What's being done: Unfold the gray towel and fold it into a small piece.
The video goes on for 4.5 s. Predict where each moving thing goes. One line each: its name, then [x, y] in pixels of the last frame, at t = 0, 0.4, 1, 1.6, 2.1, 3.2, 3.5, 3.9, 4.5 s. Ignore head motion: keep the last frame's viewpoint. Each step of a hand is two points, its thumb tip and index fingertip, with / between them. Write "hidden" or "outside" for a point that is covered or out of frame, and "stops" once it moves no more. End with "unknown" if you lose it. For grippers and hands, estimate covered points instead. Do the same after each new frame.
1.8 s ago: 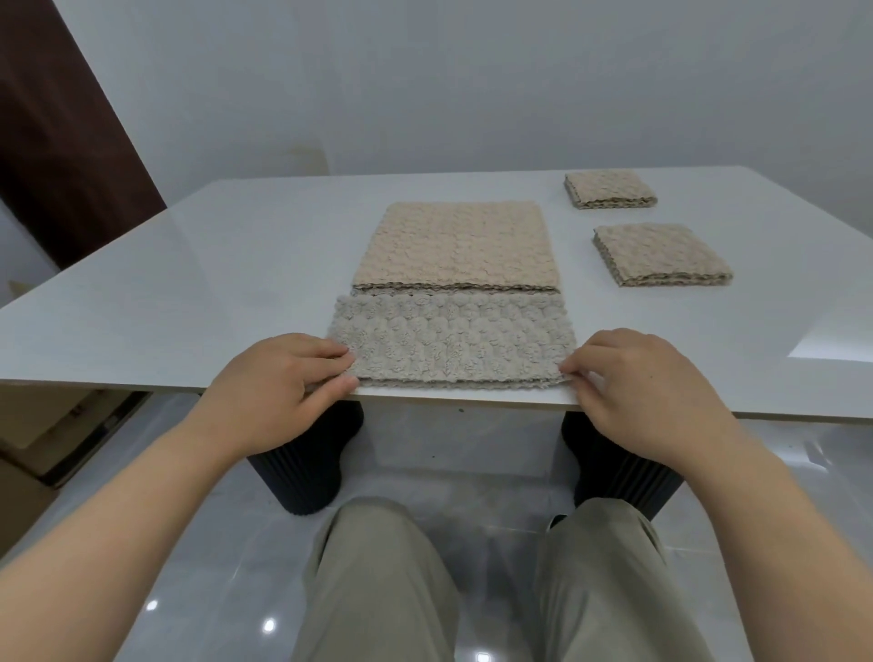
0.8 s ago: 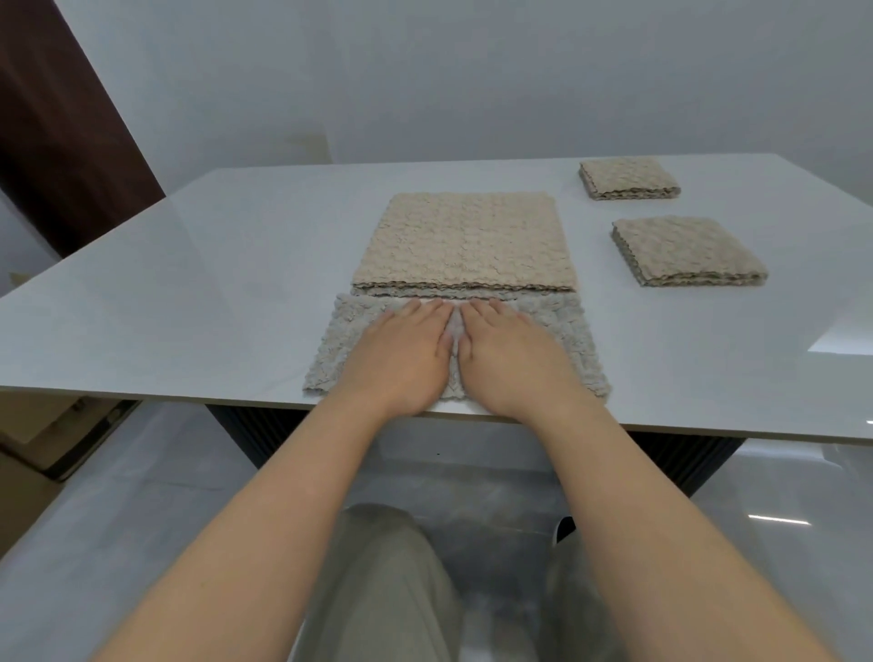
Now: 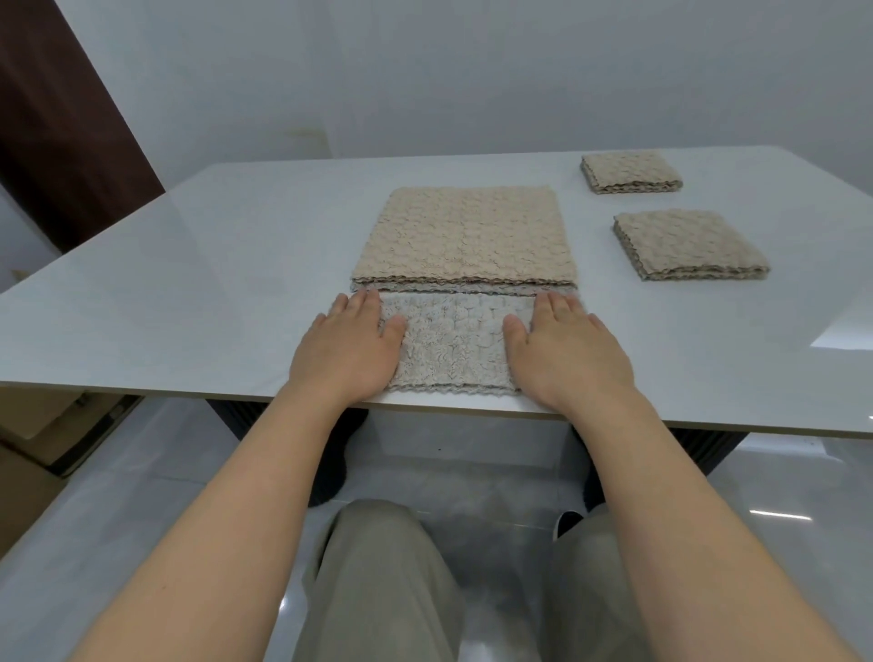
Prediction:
gray textured towel: [454, 341] [453, 342] [462, 341] [489, 339] [435, 331] [464, 342] [458, 341] [434, 338] [446, 345]
left hand: [395, 313]/[370, 283] [398, 314]/[355, 285] [404, 311]/[361, 278] [530, 369]/[474, 293] [585, 418]/[511, 302] [526, 238]/[488, 286] [492, 295]/[481, 304] [424, 287]/[426, 303] [424, 297]/[403, 300]
right hand: [514, 316]/[547, 288] [519, 317]/[557, 289] [538, 305]/[569, 298] [560, 308]/[589, 321] [576, 250]/[589, 288] [491, 346]/[491, 289] [482, 360]/[484, 330] [483, 308]/[494, 304] [501, 327]/[495, 308]

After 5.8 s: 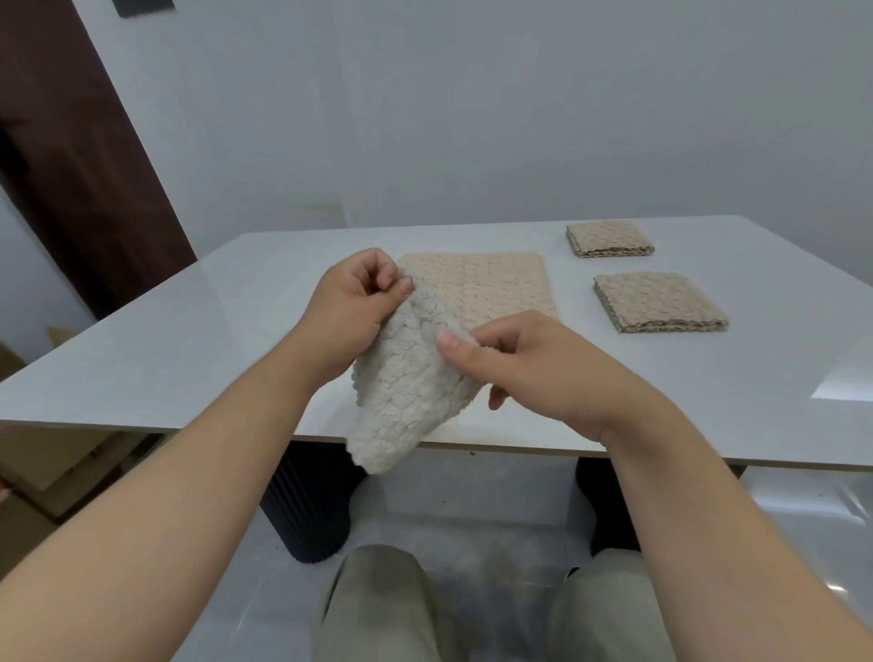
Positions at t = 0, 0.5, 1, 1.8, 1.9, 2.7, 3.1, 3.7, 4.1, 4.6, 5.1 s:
gray textured towel: [408, 375] [444, 350] [497, 279] [475, 264] [474, 264] [470, 267] [476, 268] [471, 265] [464, 265] [462, 271] [457, 272]
left hand: [413, 286]/[383, 289] [415, 300]/[423, 278] [468, 256]/[474, 226] [450, 250]/[436, 247] [450, 250]/[436, 246] [455, 253]/[435, 248] [468, 245]/[433, 240] [462, 262]/[432, 243] [442, 266]/[423, 246] [426, 268]/[415, 242] [412, 267]/[415, 254]
right hand: [438, 333]/[451, 380] [492, 297]/[502, 316] [530, 227]/[552, 222] [503, 276]/[521, 252] [505, 278]/[520, 253] [511, 279]/[495, 278] [508, 277]/[506, 279] [514, 284]/[512, 287] [506, 276]/[506, 284] [496, 291]/[503, 286] [492, 287]/[495, 280]

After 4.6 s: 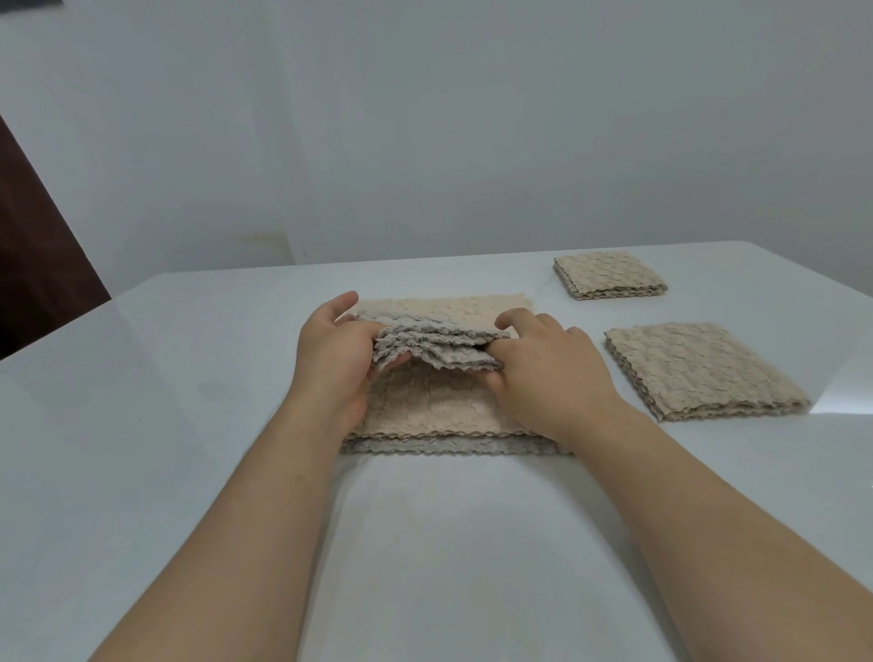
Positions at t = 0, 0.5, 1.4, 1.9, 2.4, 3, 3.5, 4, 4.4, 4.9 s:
gray textured towel: [428, 336] [420, 340] [448, 340] [484, 359] [483, 345] [465, 337] [466, 342] [477, 355] stops
left hand: [375, 335]/[360, 295] [355, 333]/[361, 313] [410, 329]/[393, 291] [437, 354]/[450, 307] [434, 361]/[436, 314] [435, 316]/[440, 310] [423, 278]/[391, 261] [442, 295]/[430, 298] [434, 285]/[409, 274] [422, 283]/[416, 303]
right hand: [479, 365]/[487, 353] [473, 361]/[478, 350] [525, 303]/[527, 311] [521, 324]/[516, 344] [529, 303]/[545, 280] [513, 300]/[512, 278] [533, 271]/[539, 313] [539, 276]/[532, 272] [527, 280]/[531, 270] [517, 276]/[526, 280]

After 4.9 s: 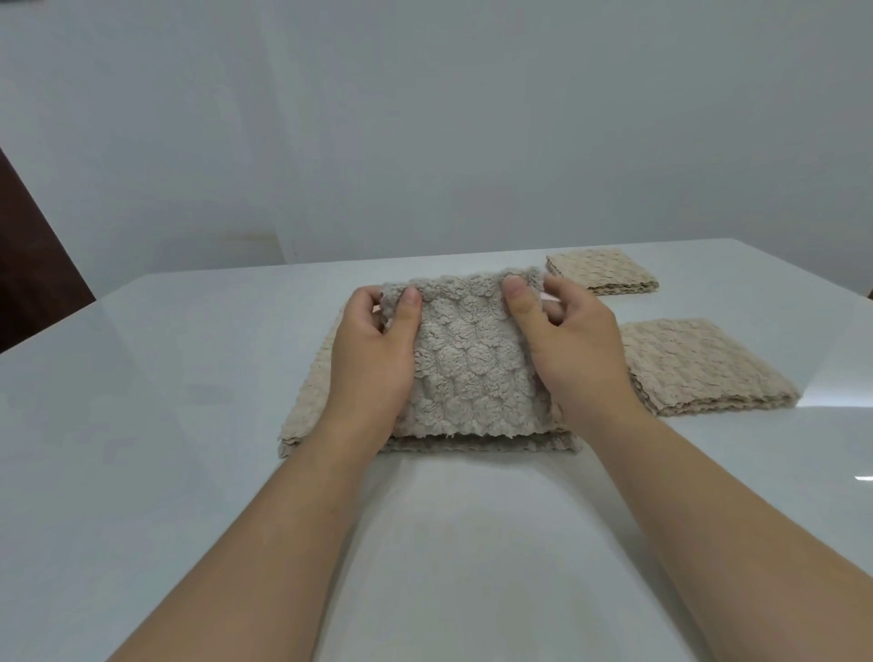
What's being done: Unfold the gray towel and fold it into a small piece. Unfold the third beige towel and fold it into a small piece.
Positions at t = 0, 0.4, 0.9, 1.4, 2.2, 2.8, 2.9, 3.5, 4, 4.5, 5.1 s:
gray textured towel: [468, 355] [464, 350] [573, 318] [780, 305] [795, 322] [778, 313] stops
beige textured towel: [314, 396] [314, 396] [314, 396] [314, 396] [314, 396] [314, 396] [314, 396] [314, 396] [314, 396] [417, 351] [421, 351]
left hand: [417, 281]/[411, 301] [402, 286]/[392, 297] [526, 248]/[508, 269] [727, 259]/[693, 249] [781, 295]/[753, 301] [743, 276]/[727, 294] [698, 278]/[689, 294] [403, 336]/[401, 315] [341, 344]/[346, 336] [352, 332]/[359, 322] [330, 343]/[368, 313]
right hand: [512, 273]/[520, 277] [521, 282]/[521, 317] [622, 252]/[628, 275] [812, 263]/[817, 285] [809, 282]/[812, 280] [813, 260]/[788, 260] [784, 252]/[756, 253] [539, 341]/[549, 356] [526, 331]/[528, 336] [522, 334]/[519, 323] [531, 347]/[501, 320]

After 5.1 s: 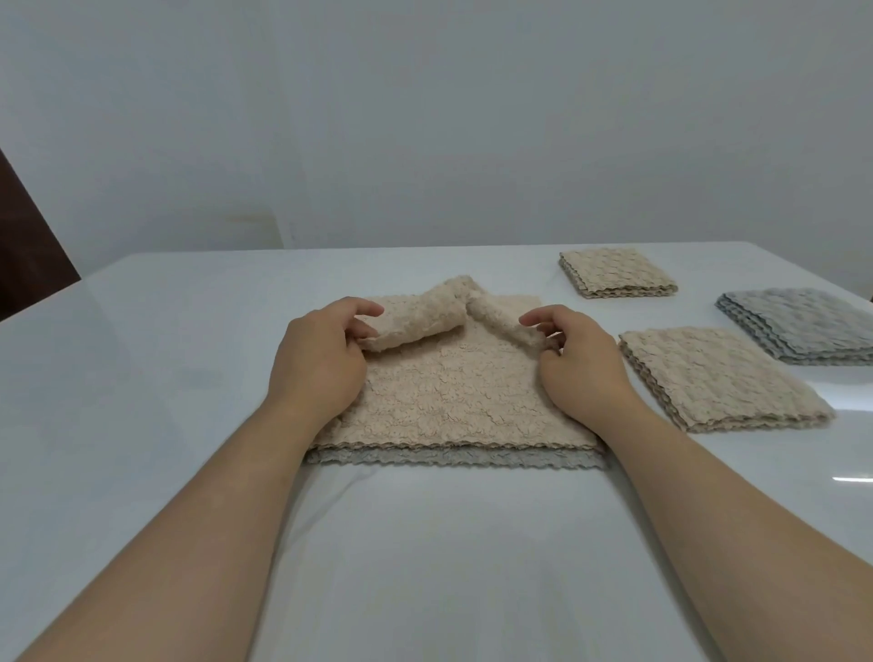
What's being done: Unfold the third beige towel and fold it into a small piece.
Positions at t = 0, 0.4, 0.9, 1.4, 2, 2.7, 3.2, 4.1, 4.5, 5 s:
beige textured towel: [450, 362] [455, 362] [449, 360] [446, 360] [449, 361] [436, 381] [424, 383] [458, 379] [453, 374] [450, 350]
left hand: [338, 340]/[380, 310] [389, 346]/[391, 325] [329, 322]/[365, 306] [361, 297]/[359, 329] [362, 325]/[340, 348] [349, 371]/[317, 347] [319, 395]/[327, 371] [448, 458]/[439, 405] [430, 391]/[426, 381] [375, 346]/[367, 341]
right hand: [552, 352]/[520, 322] [551, 341]/[537, 312] [535, 315]/[530, 318] [524, 336]/[543, 292] [543, 346]/[550, 276] [521, 389]/[521, 373] [527, 398]/[518, 401] [490, 411]/[484, 402] [491, 369]/[488, 353] [527, 326]/[540, 327]

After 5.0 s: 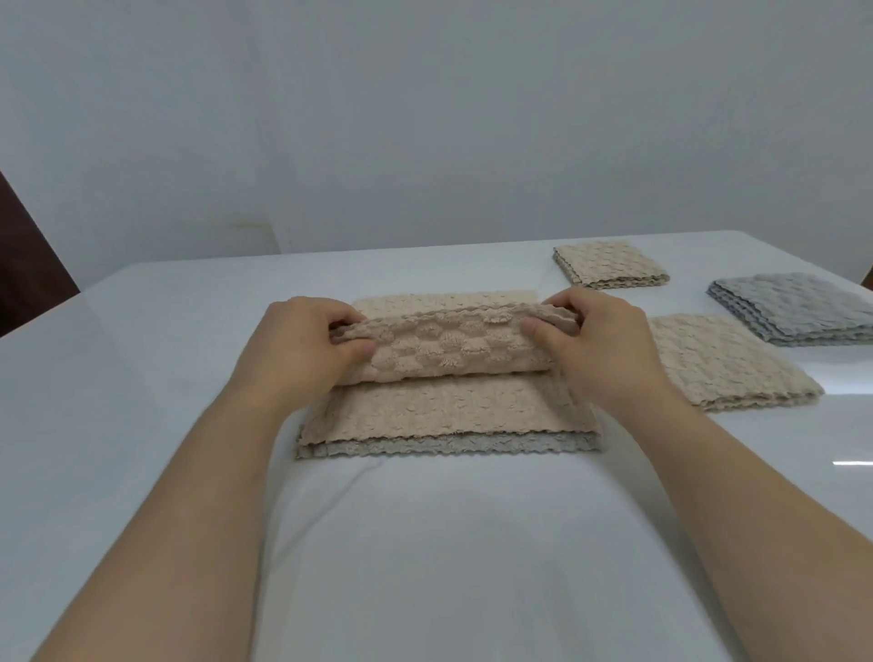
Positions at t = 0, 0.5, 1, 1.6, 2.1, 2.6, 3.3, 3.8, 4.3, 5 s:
beige textured towel: [450, 345] [446, 326] [443, 322] [448, 292] [454, 351] [453, 362] [454, 375] [453, 371] [448, 378] [448, 377]
left hand: [377, 342]/[369, 338] [340, 296]/[338, 287] [325, 286]/[322, 294] [323, 281]/[330, 284] [349, 329]/[328, 351] [361, 346]/[337, 361] [387, 351]/[358, 366] [450, 366]/[448, 333] [415, 361]/[390, 335] [349, 331]/[345, 368]
right hand: [524, 318]/[536, 318] [557, 295]/[553, 297] [559, 292]/[553, 291] [573, 276]/[565, 277] [567, 315]/[587, 335] [563, 332]/[578, 358] [540, 359]/[560, 366] [461, 367]/[459, 332] [482, 351]/[504, 327] [544, 326]/[545, 348]

